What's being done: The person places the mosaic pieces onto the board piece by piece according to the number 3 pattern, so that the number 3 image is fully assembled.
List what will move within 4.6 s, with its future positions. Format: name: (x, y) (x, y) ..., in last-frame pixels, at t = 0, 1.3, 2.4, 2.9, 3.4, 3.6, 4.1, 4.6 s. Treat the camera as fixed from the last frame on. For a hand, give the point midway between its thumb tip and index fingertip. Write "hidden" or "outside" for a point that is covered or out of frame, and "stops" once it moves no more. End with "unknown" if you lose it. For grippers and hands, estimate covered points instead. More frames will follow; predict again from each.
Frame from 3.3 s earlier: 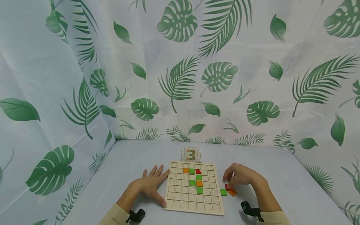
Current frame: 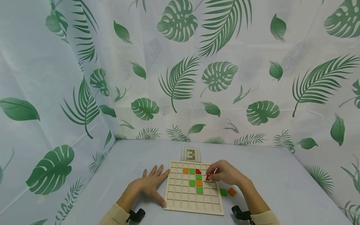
red quarter-circle mosaic tile: (208, 178) (201, 187) (199, 196) stops
right hand: (213, 176) (206, 185) (204, 193) (204, 195) stops

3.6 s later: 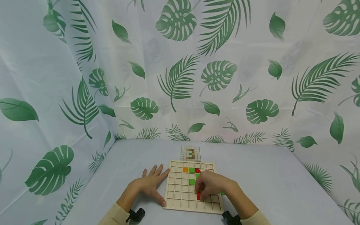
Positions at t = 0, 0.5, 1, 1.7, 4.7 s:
right hand: (204, 196) (203, 195) (204, 196) (204, 196) (220, 178)

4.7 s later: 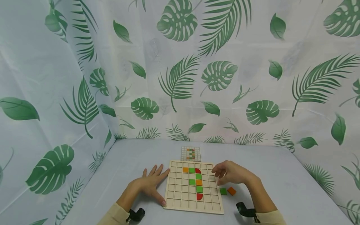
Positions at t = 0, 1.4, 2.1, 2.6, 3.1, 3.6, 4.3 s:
green square mosaic tile: (223, 191) (222, 191) (221, 189) (217, 179) (211, 177) (209, 176) (203, 175)
right hand: (220, 179) (228, 190) (227, 188) (221, 178) (215, 174) (212, 173) (208, 172)

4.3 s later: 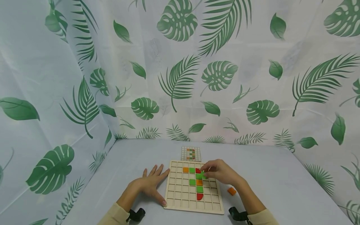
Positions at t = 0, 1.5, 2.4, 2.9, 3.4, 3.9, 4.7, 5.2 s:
green square mosaic tile: (204, 175) (194, 187) (192, 193) (192, 196) stops
right hand: (208, 172) (198, 185) (197, 191) (197, 193) (197, 194) (198, 196) (207, 180) (219, 176)

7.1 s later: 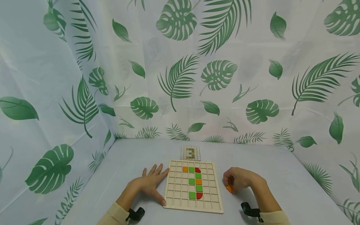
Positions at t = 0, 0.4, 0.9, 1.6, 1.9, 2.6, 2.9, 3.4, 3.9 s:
orange square mosaic tile: (229, 189) (228, 187) (222, 181) (211, 172) (205, 170) (198, 170) (195, 172) (188, 176) (185, 182)
right hand: (237, 188) (234, 187) (227, 181) (215, 170) (209, 168) (203, 168) (199, 171) (192, 175) (190, 180)

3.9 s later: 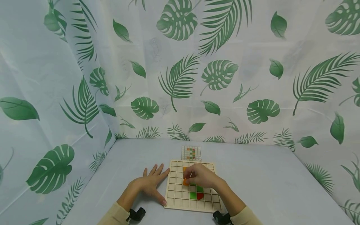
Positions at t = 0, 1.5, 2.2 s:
orange square mosaic tile: (186, 182) (186, 193) (186, 195)
right hand: (190, 180) (190, 191) (191, 193)

